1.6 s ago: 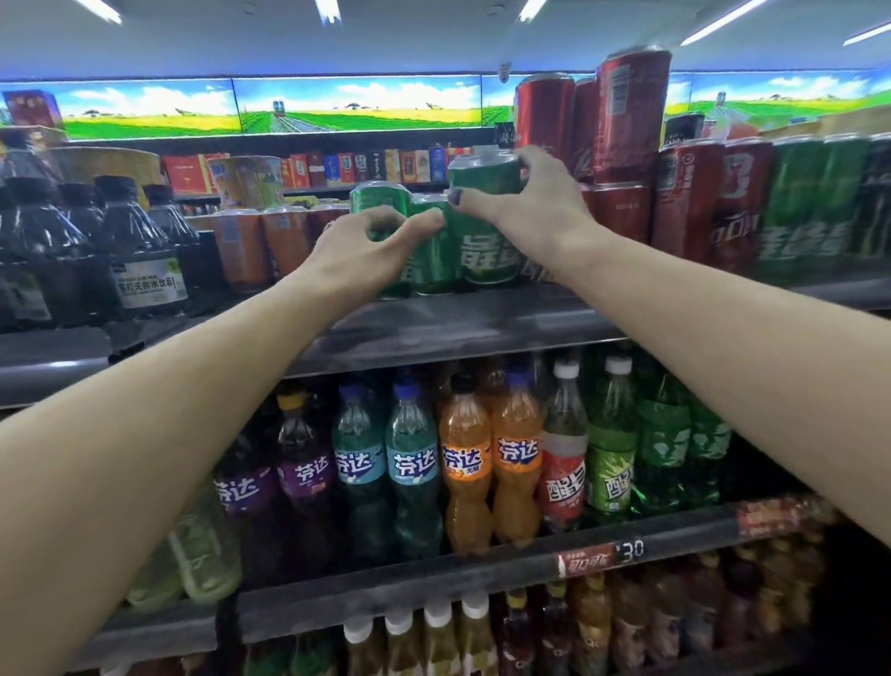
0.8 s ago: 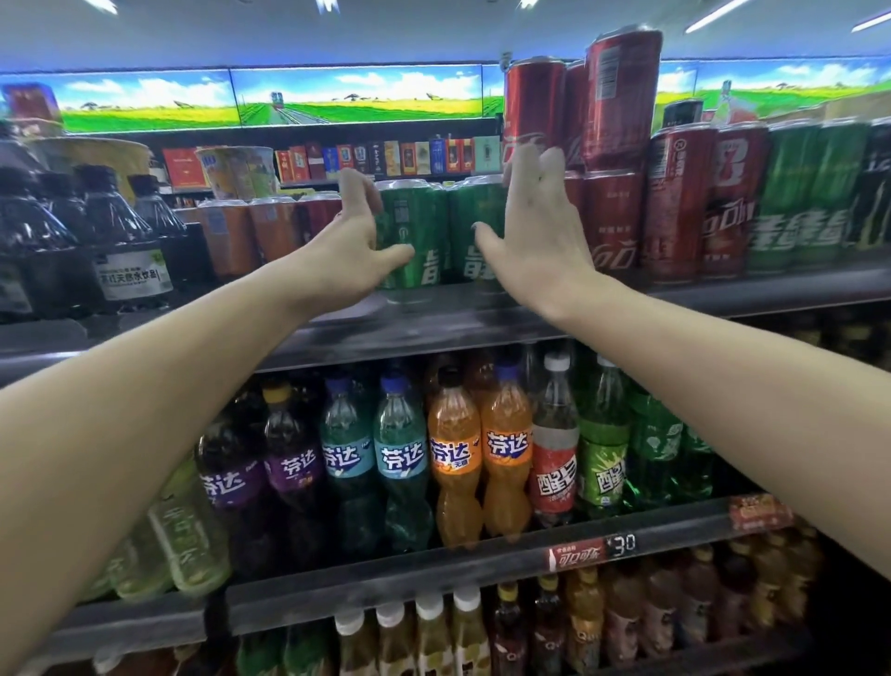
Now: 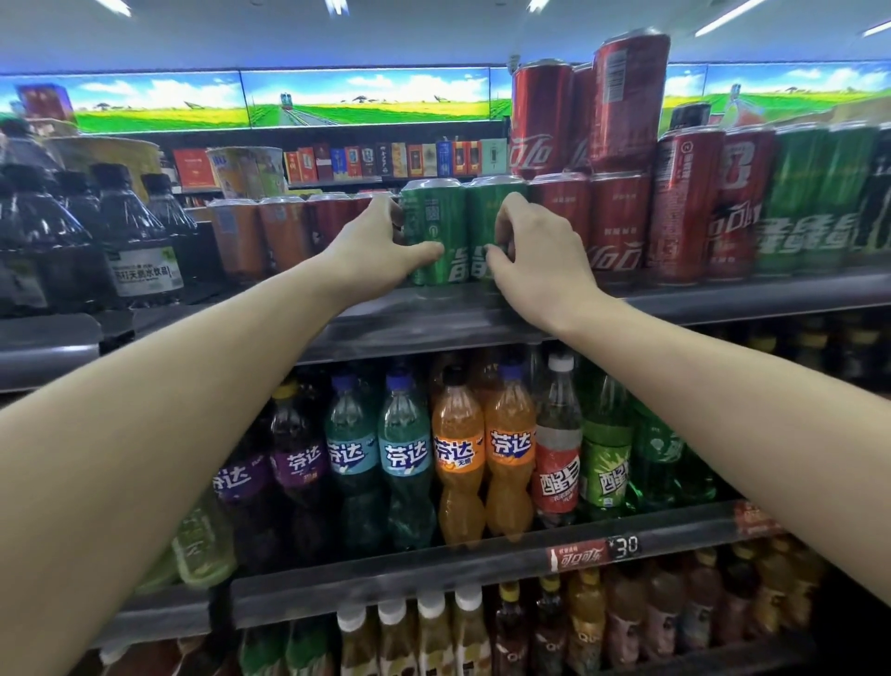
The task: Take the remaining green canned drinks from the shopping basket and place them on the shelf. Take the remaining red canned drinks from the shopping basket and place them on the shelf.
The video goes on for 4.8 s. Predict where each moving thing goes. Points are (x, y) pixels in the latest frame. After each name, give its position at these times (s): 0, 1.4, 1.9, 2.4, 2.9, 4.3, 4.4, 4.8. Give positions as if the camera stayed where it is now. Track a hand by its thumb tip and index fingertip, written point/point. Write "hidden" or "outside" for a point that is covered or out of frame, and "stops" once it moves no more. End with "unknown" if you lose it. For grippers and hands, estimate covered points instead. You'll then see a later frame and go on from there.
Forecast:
left hand: (446, 244)/(408, 221) outside outside outside outside outside outside outside
right hand: (492, 242)/(500, 235) outside outside outside outside outside outside outside

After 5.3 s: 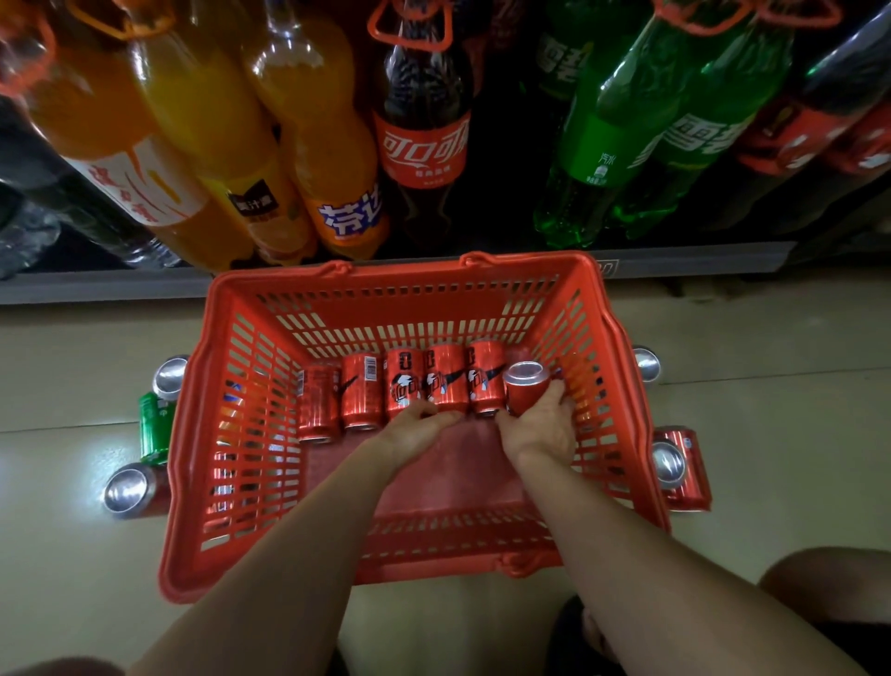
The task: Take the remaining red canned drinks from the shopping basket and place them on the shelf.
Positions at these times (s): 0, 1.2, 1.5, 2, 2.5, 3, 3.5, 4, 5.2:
red Coca-Cola can: (526, 386) (502, 371) (490, 369) (474, 354) (464, 353) (478, 353) hidden hidden hidden
red Coca-Cola can: (486, 376) (419, 423) (430, 401) (430, 402) (417, 401) (404, 401) (256, 164) hidden hidden
red Coca-Cola can: (447, 378) (447, 378) (447, 378) (447, 378) (444, 385) (441, 393) (355, 160) hidden hidden
left hand: (459, 413)/(446, 417) (452, 412)/(433, 398) (453, 386)/(441, 378) (455, 386)/(443, 374) (439, 380)/(441, 378) (428, 387)/(427, 379) unknown
right hand: (498, 411)/(555, 384) (455, 366)/(501, 380) (462, 368)/(482, 370) (457, 350)/(449, 366) (452, 343)/(439, 369) (471, 338)/(440, 376) unknown

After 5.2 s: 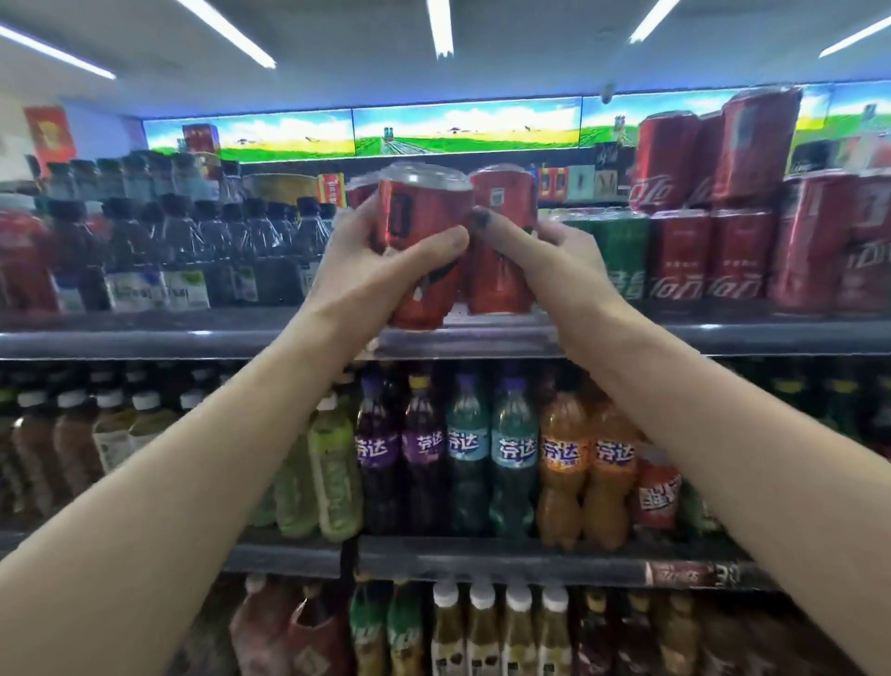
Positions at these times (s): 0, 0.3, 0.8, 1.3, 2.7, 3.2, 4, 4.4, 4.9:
red Coca-Cola can: (501, 240) (475, 220) (473, 260) (470, 248) (475, 234) (475, 234) (475, 234) hidden hidden
red Coca-Cola can: (422, 245) (389, 212) (398, 250) (409, 261) (421, 259) (458, 262) (448, 256) (484, 247) (495, 240)
red Coca-Cola can: (365, 199) (335, 185) (358, 229) (366, 240) (373, 247) (377, 261) (384, 264) (449, 262) (453, 245)
left hand: (459, 240)/(443, 213) (427, 191)/(407, 187) (427, 234)/(413, 236) (436, 249)/(422, 249) (446, 240)/(420, 236) (379, 271)/(405, 256) (399, 269)/(367, 246) (457, 273)/(429, 253) (481, 273)/(474, 265)
right hand: (474, 224)/(481, 237) (439, 207)/(471, 211) (458, 256)/(518, 229) (468, 277)/(473, 279) (412, 290)/(423, 261) (447, 274)/(476, 250) (451, 287)/(437, 271) (488, 266)/(486, 252) (486, 284)/(481, 275)

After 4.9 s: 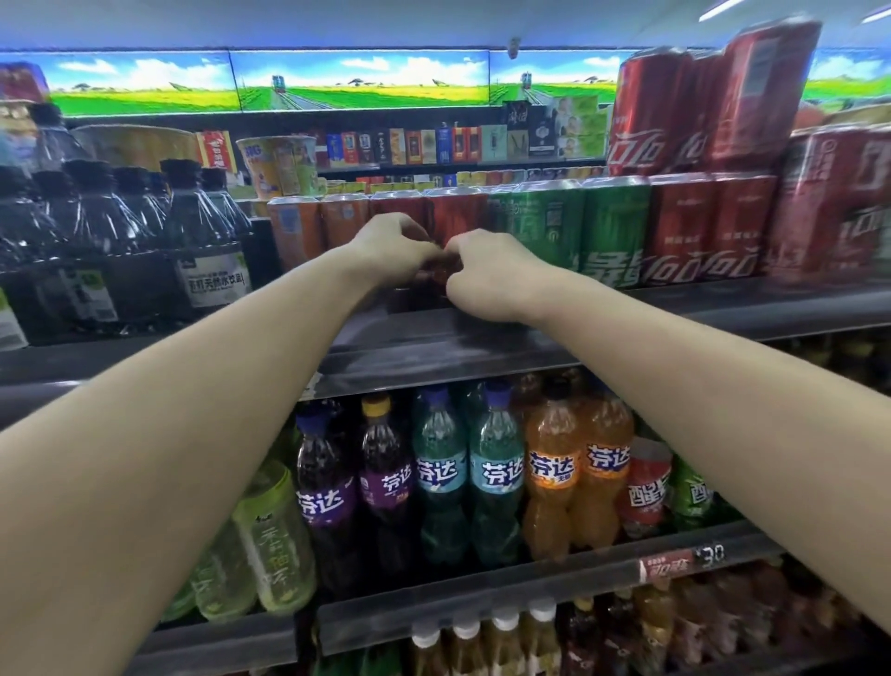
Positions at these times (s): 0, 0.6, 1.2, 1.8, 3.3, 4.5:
red Coca-Cola can: (400, 223) (406, 241) hidden hidden hidden hidden
left hand: (441, 260)/(429, 249) (384, 243)/(398, 239) (442, 661)/(446, 668) outside outside outside
right hand: (454, 276)/(442, 263) (448, 261)/(434, 253) outside/(465, 670) outside outside outside

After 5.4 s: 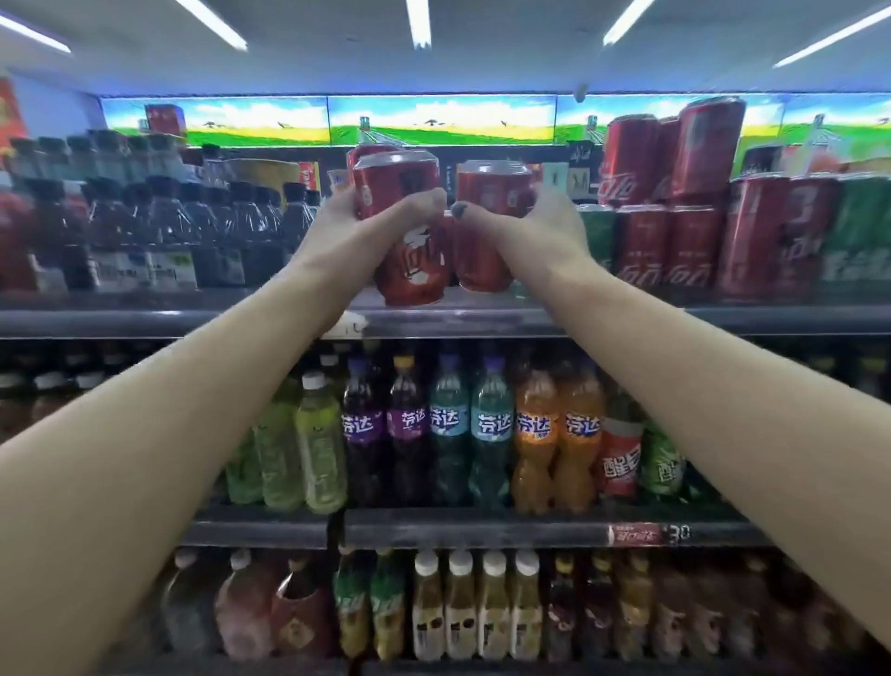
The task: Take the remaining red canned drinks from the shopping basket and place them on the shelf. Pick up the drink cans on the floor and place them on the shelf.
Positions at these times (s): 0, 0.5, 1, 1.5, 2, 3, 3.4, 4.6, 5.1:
red Coca-Cola can: (491, 226) (440, 227) (424, 246) (421, 243) hidden hidden hidden hidden hidden
red Coca-Cola can: (373, 158) (340, 175) (337, 202) (336, 219) (339, 229) (426, 246) (430, 247) hidden hidden
red Coca-Cola can: (405, 229) (372, 224) (366, 242) (369, 246) (377, 252) (476, 247) (476, 247) hidden hidden
left hand: (446, 201)/(434, 201) (411, 202)/(397, 202) (405, 229)/(394, 232) (407, 236)/(396, 240) (352, 181)/(390, 237) (443, 271)/(418, 238) (444, 264)/(420, 235) (439, 565)/(433, 569) outside
right hand: (453, 203)/(485, 206) (416, 216)/(461, 200) (432, 247)/(458, 216) (431, 267)/(419, 256) (365, 265)/(392, 237) (482, 254)/(509, 227) (479, 253)/(501, 235) (475, 557)/(479, 551) outside

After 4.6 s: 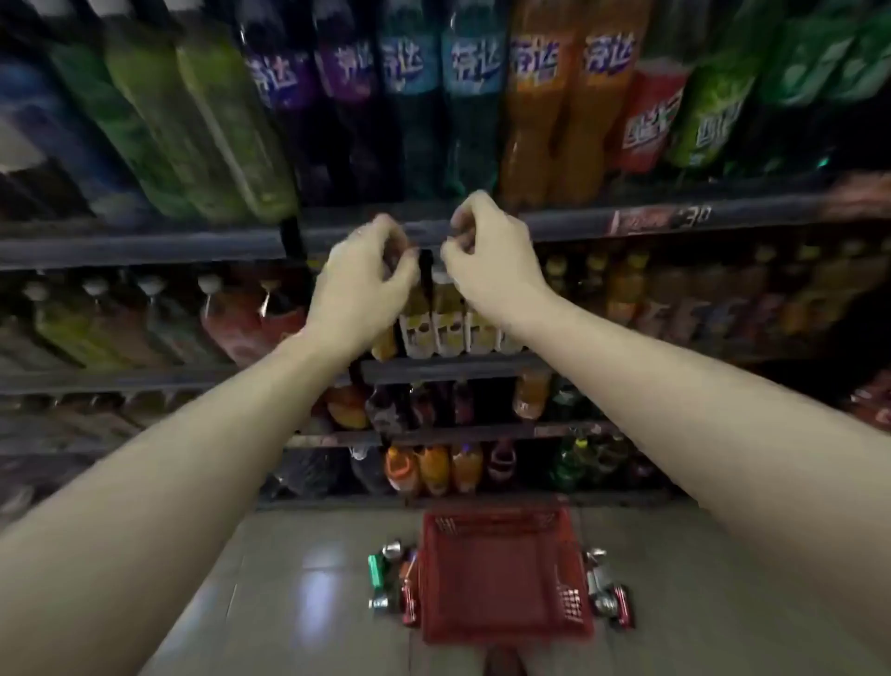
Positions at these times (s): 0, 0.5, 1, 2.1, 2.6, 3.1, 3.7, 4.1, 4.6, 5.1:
red Coca-Cola can: (409, 605) (409, 605) (409, 605) (407, 598) (489, 531) (606, 587) (621, 581) (620, 568) (585, 491) outside
red Coca-Cola can: (603, 605) (603, 605) (603, 605) (603, 605) (603, 605) (603, 605) (613, 611) (634, 587) (626, 510) (561, 43)
left hand: (410, 249)/(402, 254) (350, 512)/(346, 508) (410, 597)/(404, 597) (417, 590)/(400, 580) (506, 513)/(489, 493) (614, 569)/(606, 567) (623, 563)/(610, 556) (625, 552)/(615, 545) (590, 474)/(576, 445) outside
right hand: (451, 236)/(456, 229) (404, 498)/(406, 491) (429, 566)/(432, 565) (449, 533)/(444, 544) (518, 498)/(518, 507) (631, 581)/(638, 575) (598, 610)/(613, 593) (631, 572)/(625, 562) (617, 478)/(607, 467) outside

